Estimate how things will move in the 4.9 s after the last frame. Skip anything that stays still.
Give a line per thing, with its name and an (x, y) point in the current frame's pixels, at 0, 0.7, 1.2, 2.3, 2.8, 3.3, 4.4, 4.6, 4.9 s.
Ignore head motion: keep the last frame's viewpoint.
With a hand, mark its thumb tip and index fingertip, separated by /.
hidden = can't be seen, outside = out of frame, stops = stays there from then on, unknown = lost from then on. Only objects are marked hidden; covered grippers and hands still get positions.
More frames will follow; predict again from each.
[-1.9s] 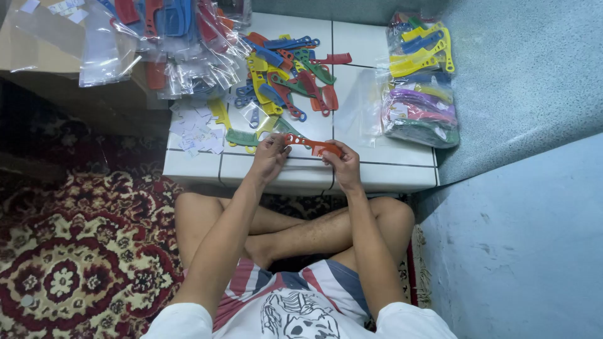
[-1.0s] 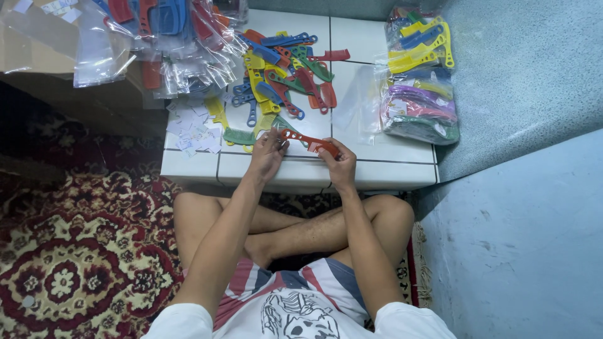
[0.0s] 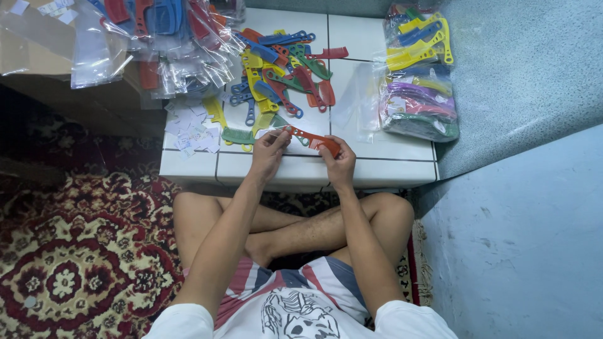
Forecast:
orange plastic comb: (313, 139) (302, 140) (295, 135) (302, 125) (302, 129) (302, 130) (316, 132) (319, 130) (321, 130)
clear plastic sleeve: (267, 124) (281, 131) (285, 132) (300, 122) (301, 126) (302, 128) (316, 131) stops
left hand: (287, 131)/(285, 133) (304, 143)/(300, 139) (298, 141)/(293, 141) (309, 158)/(295, 128) (306, 153)/(302, 134) (309, 151)/(302, 134) (300, 152)/(302, 129) (303, 150)/(301, 130) (308, 152)/(303, 129)
right hand: (319, 147)/(325, 136) (309, 148)/(313, 145) (315, 147)/(317, 142) (316, 148)/(315, 145) (310, 150)/(312, 149) (312, 152)/(309, 146) (317, 146)/(333, 126) stops

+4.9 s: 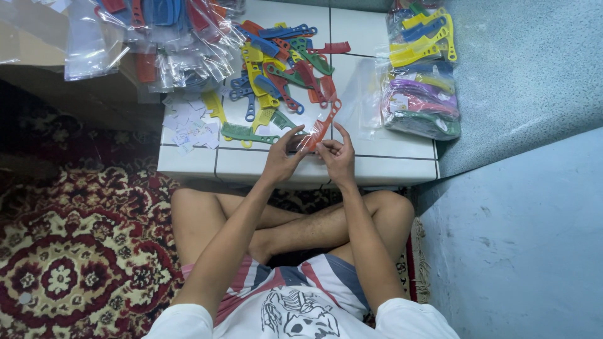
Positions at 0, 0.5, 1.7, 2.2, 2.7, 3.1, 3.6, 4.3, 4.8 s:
orange plastic comb: (322, 126) (326, 127) (326, 125) (329, 125) (331, 125) (330, 121) (333, 118) (330, 111) (407, 48)
clear plastic sleeve: (321, 126) (324, 127) (325, 126) (327, 126) (329, 126) (329, 122) (332, 119) (329, 113) (405, 50)
left hand: (309, 148)/(304, 125) (305, 147)/(301, 125) (308, 147)/(302, 132) (309, 145)/(305, 133) (308, 143)/(307, 136) (313, 151)/(310, 137) (311, 157)/(314, 140) (299, 141)/(305, 136) (298, 144)/(293, 129)
right hand: (318, 144)/(336, 123) (319, 141)/(331, 128) (312, 145)/(315, 143) (315, 143)/(319, 141) (316, 142)/(320, 142) (320, 142)/(322, 140) (326, 139)/(327, 135) (318, 141)/(327, 128) (384, 82)/(410, 77)

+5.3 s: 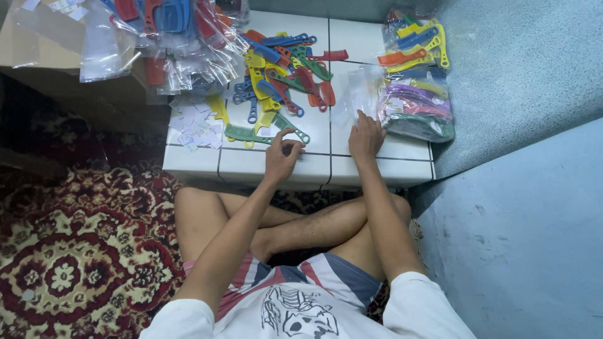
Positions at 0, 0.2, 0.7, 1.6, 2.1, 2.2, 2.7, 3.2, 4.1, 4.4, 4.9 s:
orange plastic comb: (314, 96) (314, 96) (314, 96) (314, 96) (310, 103) (309, 105) (304, 121) (323, 138) (307, 140) stops
clear plastic sleeve: (359, 102) (360, 103) (286, 105) (275, 133) (276, 130) (276, 130) (260, 115) (262, 121) (256, 118) (254, 117) (249, 114)
left hand: (299, 145)/(295, 130) (299, 145)/(296, 131) (297, 136)/(294, 125) (290, 134)/(291, 132) (290, 135)/(290, 128) (290, 135)/(290, 129) (290, 136)/(287, 132) (289, 136)/(288, 129) (281, 132)/(280, 130) (279, 132)/(280, 133) (273, 127)/(274, 133)
right hand: (355, 127)/(358, 111) (356, 123)/(355, 121) (294, 126)/(283, 120) (314, 117)/(309, 100) (308, 118)/(308, 116) (308, 118)/(308, 112) (326, 119)/(320, 114) (331, 142)/(323, 141) (317, 146)/(322, 153) stops

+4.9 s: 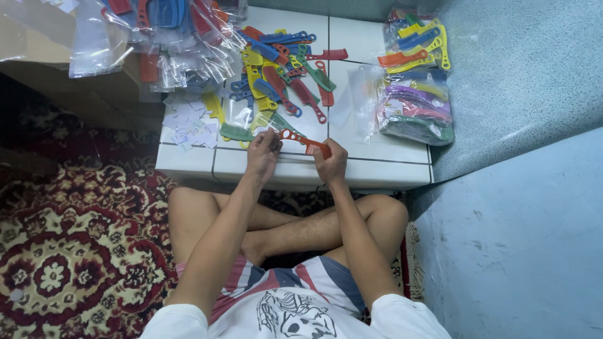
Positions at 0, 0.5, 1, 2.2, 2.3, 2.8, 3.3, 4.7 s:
orange plastic comb: (304, 142) (307, 142) (306, 142) (306, 143) (304, 143) (300, 140) (299, 139) (319, 118)
clear plastic sleeve: (247, 116) (255, 119) (250, 117) (263, 128) (263, 129) (279, 133) (284, 135) (318, 115)
left hand: (271, 129)/(272, 135) (282, 132)/(279, 135) (274, 128)/(273, 138) (291, 135)/(287, 135) (294, 138)/(290, 137) (300, 144)/(296, 141) (303, 146)/(297, 142) (307, 153)/(303, 147)
right hand: (316, 147)/(320, 154) (316, 148)/(320, 154) (317, 148)/(320, 155) (313, 151)/(318, 155) (312, 151)/(316, 154) (305, 144)/(311, 141) (307, 143)/(312, 140) (331, 133)/(330, 132)

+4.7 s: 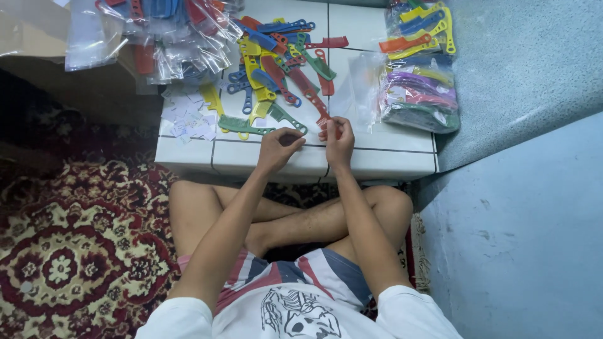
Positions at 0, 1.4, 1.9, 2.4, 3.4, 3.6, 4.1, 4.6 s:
orange plastic comb: (318, 105) (308, 99) (293, 69) (288, 94) (295, 95) (295, 96) (299, 99) (300, 102)
clear plastic sleeve: (317, 102) (304, 99) (290, 69) (288, 94) (295, 96) (293, 98) (298, 100) (299, 103)
left hand: (306, 141)/(302, 135) (300, 126)/(298, 122) (280, 122)/(289, 111) (280, 121)/(286, 119) (280, 122)/(280, 116) (279, 122)/(280, 114) (280, 123)/(279, 110) (282, 128)/(279, 112)
right hand: (330, 120)/(329, 119) (318, 108)/(321, 101) (306, 80)/(305, 73) (288, 108)/(292, 102) (285, 111)/(295, 99) (290, 108)/(296, 102) (289, 114)/(296, 108) (289, 116)/(295, 111)

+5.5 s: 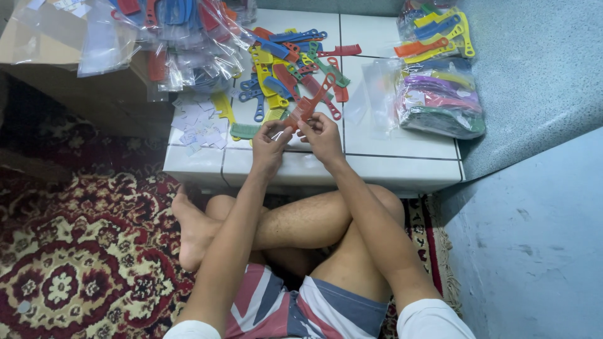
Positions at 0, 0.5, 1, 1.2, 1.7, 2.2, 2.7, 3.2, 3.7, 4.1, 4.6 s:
orange plastic comb: (312, 104) (309, 101) (343, 79) (398, 36) (450, 56) stops
clear plastic sleeve: (310, 105) (307, 104) (343, 78) (398, 34) (448, 55) stops
orange plastic comb: (340, 91) (340, 91) (340, 91) (340, 91) (340, 91) (340, 91) (340, 91) (340, 91) (333, 99) (327, 105) (320, 90)
clear plastic sleeve: hidden hidden hidden hidden (381, 79) (380, 79) (309, 80) (283, 111) (279, 122) (275, 119) (274, 120)
left hand: (290, 130)/(282, 121) (293, 130)/(284, 119) (310, 138)/(305, 129) (308, 140)/(307, 134) (305, 136)/(306, 132) (304, 131)/(305, 128) (293, 129)/(300, 117) (289, 128)/(290, 121) (286, 130)/(285, 123) (281, 127)/(280, 123) (281, 127)/(278, 124)
right hand: (297, 123)/(301, 117) (294, 129)/(299, 116) (334, 105)/(344, 94) (385, 59)/(398, 54) (375, 110)/(379, 97) (391, 84)/(389, 81) (312, 87)/(304, 74) (295, 98)/(296, 90) (329, 109)/(327, 100) (328, 118)/(325, 109) (323, 107)/(329, 92)

